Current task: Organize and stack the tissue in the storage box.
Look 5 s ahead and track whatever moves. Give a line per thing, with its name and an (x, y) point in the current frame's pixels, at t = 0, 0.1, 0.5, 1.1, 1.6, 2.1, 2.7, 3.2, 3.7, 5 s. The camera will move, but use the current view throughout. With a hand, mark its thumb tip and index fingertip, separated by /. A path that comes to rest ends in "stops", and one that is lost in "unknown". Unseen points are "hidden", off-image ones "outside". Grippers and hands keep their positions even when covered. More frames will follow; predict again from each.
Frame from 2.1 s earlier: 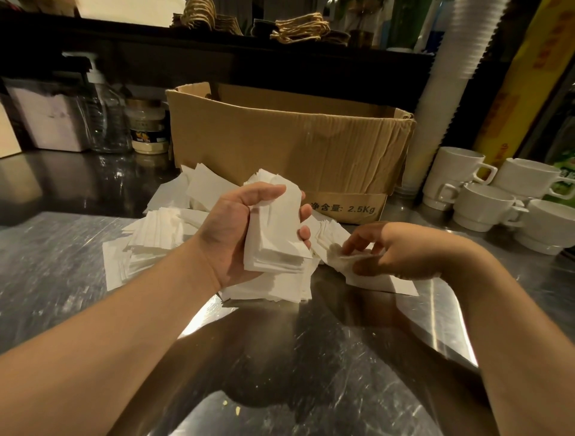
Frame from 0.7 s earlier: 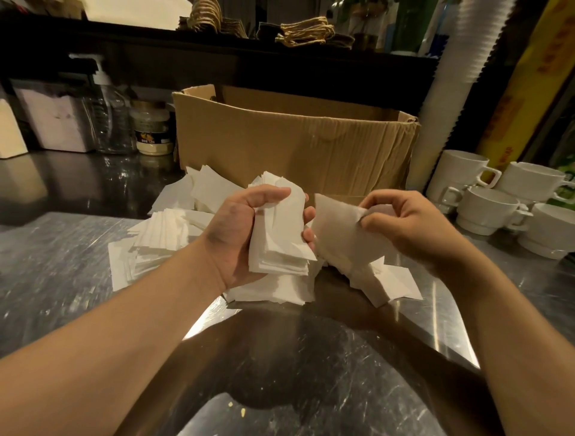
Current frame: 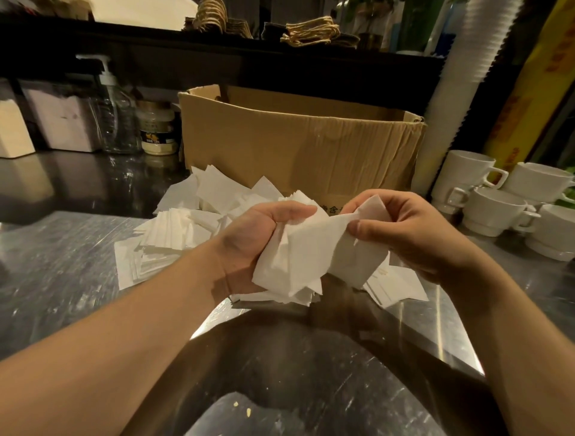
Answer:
stack of white tissues: (286, 252) (283, 256) (285, 271) (296, 249) (293, 253) (292, 254) (303, 255) (299, 247) (294, 248) (292, 237)
folded white tissues: (355, 241) (356, 238) (347, 237) (381, 198) (320, 240) (323, 234) hidden hidden hidden hidden
left hand: (314, 210)/(328, 229) (318, 212)/(332, 235) (335, 216)/(352, 240) (318, 237)/(335, 226) (312, 200)/(334, 215) (309, 194)/(337, 215) (309, 188)/(343, 215) (312, 204)/(336, 210) (315, 220)/(331, 215) (305, 213)/(327, 207)
right hand: (343, 225)/(344, 217) (351, 224)/(346, 216) (341, 224)/(337, 213) (390, 163)/(380, 165) (330, 204)/(323, 203) (348, 191)/(342, 197) (323, 207)/(319, 207) (287, 293)/(299, 174) (310, 248)/(320, 165) (370, 253)/(350, 242)

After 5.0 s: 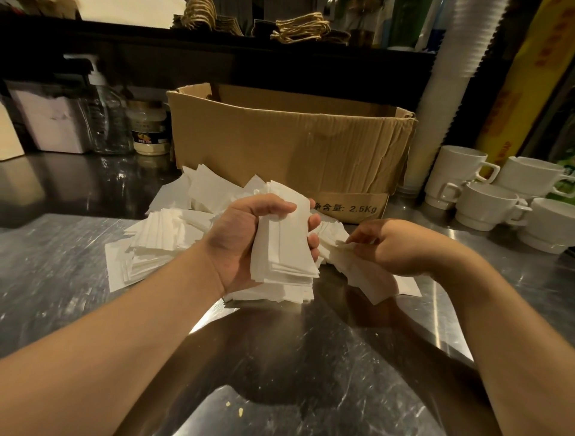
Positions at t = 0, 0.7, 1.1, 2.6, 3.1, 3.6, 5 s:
stack of white tissues: (284, 236) (283, 235) (283, 234) (286, 247) (290, 238) (289, 233) (236, 302)
folded white tissues: (364, 268) (341, 216) (346, 239) (318, 233) hidden hidden hidden
left hand: (296, 211)/(319, 204) (295, 208)/(319, 204) (296, 209)/(319, 204) (291, 182)/(325, 201) (302, 194)/(323, 204) (296, 217)/(326, 201) (235, 338)/(241, 272)
right hand: (363, 250)/(344, 239) (353, 205)/(348, 200) (341, 210)/(347, 220) (316, 216)/(307, 215) (287, 288)/(298, 170) (303, 210)/(321, 190) (234, 314)/(295, 241)

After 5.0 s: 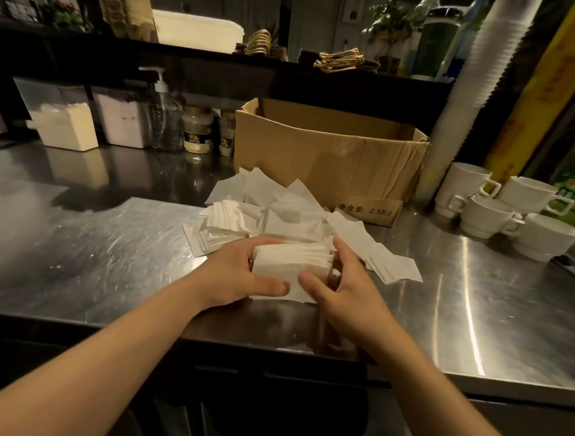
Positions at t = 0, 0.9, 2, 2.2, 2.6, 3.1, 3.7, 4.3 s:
left hand: (291, 290)/(295, 248) (284, 286)/(281, 241) (286, 283)/(285, 253) (290, 291)/(291, 240) (287, 290)/(288, 240) (288, 286)/(286, 250) (288, 284)/(288, 262) (284, 280)/(287, 254)
right hand: (293, 273)/(331, 230) (292, 286)/(291, 250) (298, 282)/(307, 248) (289, 280)/(325, 241) (292, 281)/(304, 247) (290, 284)/(307, 248) (290, 290)/(292, 255) (297, 294)/(300, 263)

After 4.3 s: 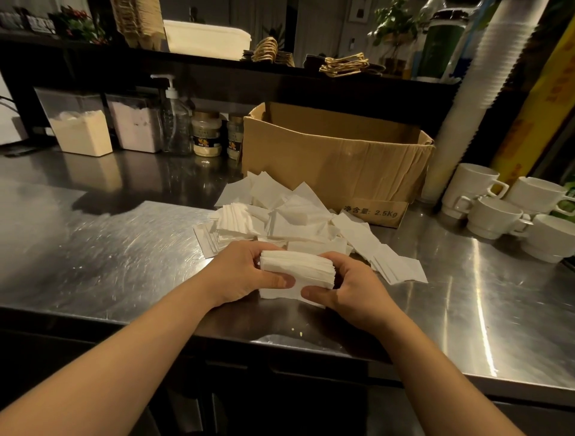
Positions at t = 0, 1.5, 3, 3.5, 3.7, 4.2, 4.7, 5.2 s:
stack of white tissues: (296, 272) (263, 70) outside (228, 19) (229, 26) (227, 19) outside outside
left hand: (290, 281)/(293, 256) (259, 100)/(266, 95) (224, 8)/(223, 13) (227, 36)/(225, 44) (231, 41)/(222, 45) (231, 27)/(233, 30) outside outside/(265, 26)
right hand: (303, 294)/(306, 264) (260, 62)/(264, 62) outside (238, 34)/(245, 38) (239, 42)/(246, 41) (233, 25)/(235, 30) outside (288, 1)/(283, 18)

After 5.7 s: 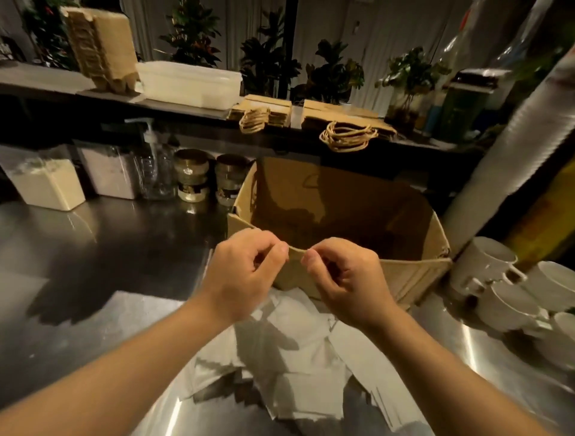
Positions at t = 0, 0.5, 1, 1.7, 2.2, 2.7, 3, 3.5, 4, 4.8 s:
thin stack of white tissues: hidden hidden hidden (291, 356) (293, 352) (302, 352) (306, 344) (293, 347) (278, 348) (274, 385)
left hand: (284, 245)/(286, 262) (287, 332)/(294, 324) (280, 327)/(292, 316) (285, 335)/(295, 343) (290, 362)/(292, 350) (291, 350)/(296, 343) (294, 362)/(296, 332) (294, 342)/(289, 322) (285, 339)/(307, 327) (289, 381)/(303, 366)
right hand: (308, 254)/(301, 262) (295, 339)/(291, 331) (293, 357)/(294, 354) (300, 356)/(289, 349) (308, 339)/(303, 343) (297, 352)/(298, 340) (317, 331)/(317, 324) (301, 337)/(296, 331) (295, 340)/(308, 328) (296, 346)/(299, 353)

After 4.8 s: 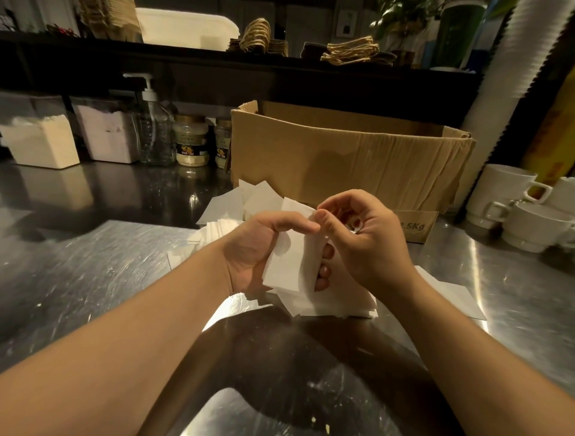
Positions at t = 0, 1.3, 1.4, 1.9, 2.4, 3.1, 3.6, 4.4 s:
thin stack of white tissues: (295, 252) (260, 213) (260, 212) (258, 211) (259, 212) (268, 223) (278, 237) (278, 237)
folded white tissues: hidden hidden hidden hidden (299, 259) (304, 235) (312, 241) (307, 262)
left hand: (312, 229)/(326, 227) (254, 166)/(288, 181) (254, 165)/(287, 179) (253, 166)/(287, 177) (252, 168)/(283, 179) (262, 167)/(306, 192) (296, 202)/(318, 211) (283, 181)/(322, 211)
right hand: (316, 212)/(321, 210) (287, 283)/(288, 256) (278, 280)/(277, 258) (267, 274)/(263, 257) (282, 260)/(282, 254) (318, 215)/(307, 217) (326, 197)/(319, 205) (304, 224)/(310, 218)

